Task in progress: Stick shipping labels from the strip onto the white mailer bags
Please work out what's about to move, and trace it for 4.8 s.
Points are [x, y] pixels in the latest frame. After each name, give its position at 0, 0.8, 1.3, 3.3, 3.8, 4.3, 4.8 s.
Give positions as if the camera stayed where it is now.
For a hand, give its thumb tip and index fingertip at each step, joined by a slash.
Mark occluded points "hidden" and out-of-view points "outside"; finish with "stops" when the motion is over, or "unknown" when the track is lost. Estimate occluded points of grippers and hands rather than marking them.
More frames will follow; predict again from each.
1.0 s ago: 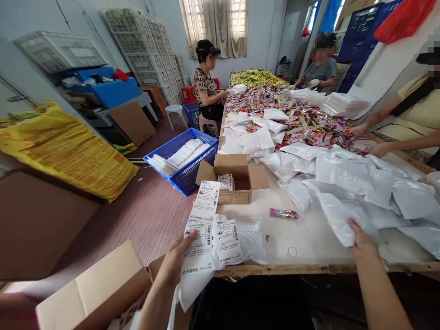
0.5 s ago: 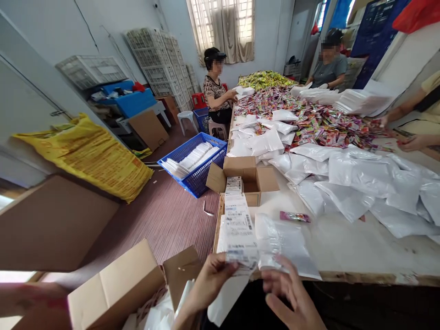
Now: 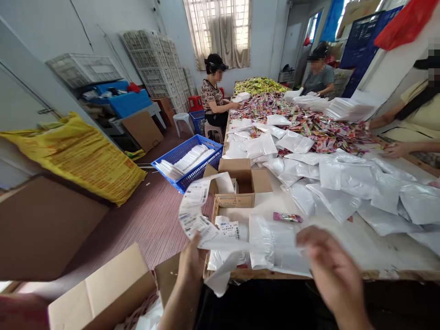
strip of shipping labels: [196, 223] [211, 242] [191, 241] [198, 230] [202, 233] [191, 244] [218, 243]
white mailer bag: [302, 197] [303, 193] [254, 248] hidden hidden hidden hidden
white mailer bag: hidden hidden hidden [334, 178] [356, 185] [230, 251] [225, 251]
left hand: [204, 233]/[210, 227] [209, 237]/[213, 237] [193, 234]/[195, 234] [195, 225]/[204, 222] [200, 232]/[206, 229] [187, 235]/[189, 224] [215, 254]/[223, 260]
right hand: [299, 238]/[295, 239] [313, 205]/[315, 199] [268, 222]/[268, 225] unknown

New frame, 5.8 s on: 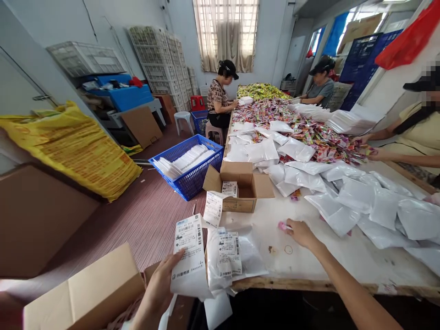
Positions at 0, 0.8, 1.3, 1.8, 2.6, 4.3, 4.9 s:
strip of shipping labels: [189, 250] [203, 254] [215, 249] [228, 244] [188, 241] [195, 251] [212, 251]
pink candy packet: [285, 226] [299, 220] [308, 216] stops
white mailer bag: hidden [308, 218] [266, 247] [276, 249] stops
white mailer bag: hidden hidden hidden hidden [348, 198] [358, 202] [254, 252]
right hand: [281, 223]/[287, 222] [313, 205]/[309, 188] [266, 229]/[265, 221] [239, 270]/[230, 268] [296, 216]/[293, 219] [341, 206]/[344, 213] [248, 228]/[247, 222]

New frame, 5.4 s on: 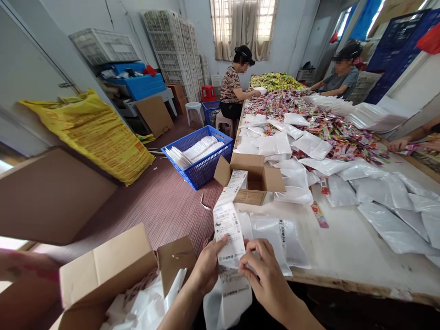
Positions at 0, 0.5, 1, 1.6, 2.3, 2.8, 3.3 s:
strip of shipping labels: [229, 234] [208, 226] [210, 229] [224, 230] [251, 240] [217, 232] [228, 242]
white mailer bag: [294, 195] [294, 195] [292, 192] [313, 206] [319, 243] [319, 243] [311, 244]
left hand: [230, 235]/[238, 232] [207, 227]/[215, 226] [212, 228]/[218, 225] [226, 228]/[231, 228] [249, 238]/[260, 239] [219, 228]/[220, 222] [227, 237]/[231, 236]
right hand: [249, 266]/[244, 274] [246, 233]/[247, 221] [296, 186]/[300, 188] [326, 219]/[320, 219] [270, 277]/[259, 281] [309, 226]/[310, 220] [291, 208]/[302, 220]

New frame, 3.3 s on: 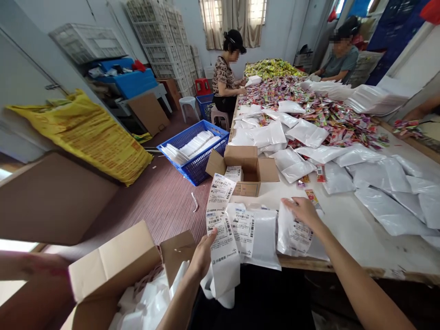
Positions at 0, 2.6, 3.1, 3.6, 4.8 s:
strip of shipping labels: [221, 234] [218, 219] [220, 216] [222, 214] [223, 225]
bunch of white mailer bags: hidden [260, 129] [256, 139] [284, 147] [293, 155]
right hand: [283, 197]/[295, 209] [237, 197]/[229, 198] [251, 139]/[257, 134] [274, 168]/[275, 163] [317, 210]/[317, 208]

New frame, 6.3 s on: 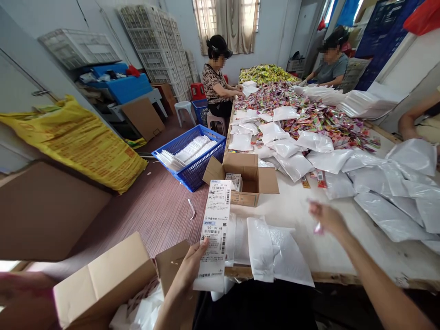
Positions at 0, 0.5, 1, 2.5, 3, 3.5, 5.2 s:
strip of shipping labels: [214, 240] [211, 241] [211, 240] [209, 237] [203, 237] [200, 235] [222, 244]
white mailer bag: [277, 254] [280, 237] [295, 243] stops
white mailer bag: hidden hidden hidden [389, 214] hidden hidden [263, 249]
left hand: [211, 235]/[217, 243] [208, 241]/[212, 230] [208, 236]/[216, 240] [204, 233]/[210, 228] [204, 237]/[209, 231] [200, 233]/[201, 225] [221, 248]/[224, 255]
right hand: [314, 196]/[317, 199] [274, 250]/[268, 233] [231, 271]/[220, 280] [285, 219]/[288, 214] unknown

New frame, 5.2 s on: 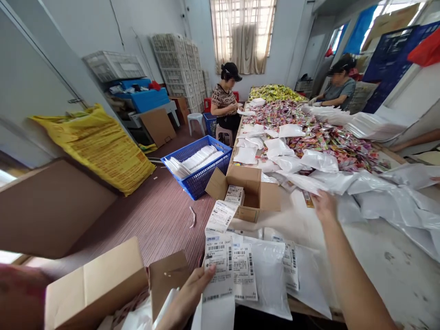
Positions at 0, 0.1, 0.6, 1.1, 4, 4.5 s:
strip of shipping labels: [219, 261] [216, 258] [243, 256] [194, 243] hidden [213, 247]
white mailer bag: hidden [325, 202] [292, 283] [292, 283] hidden hidden
bunch of white mailer bags: [289, 165] [289, 165] [289, 165] [289, 165] [291, 187] [303, 212]
small open cardboard box: [243, 193] [243, 193] [243, 193] [243, 193] [243, 193] [246, 224]
left hand: [217, 265]/[219, 273] [215, 261]/[217, 267] [246, 296]/[248, 281] [197, 248]/[202, 238] unknown

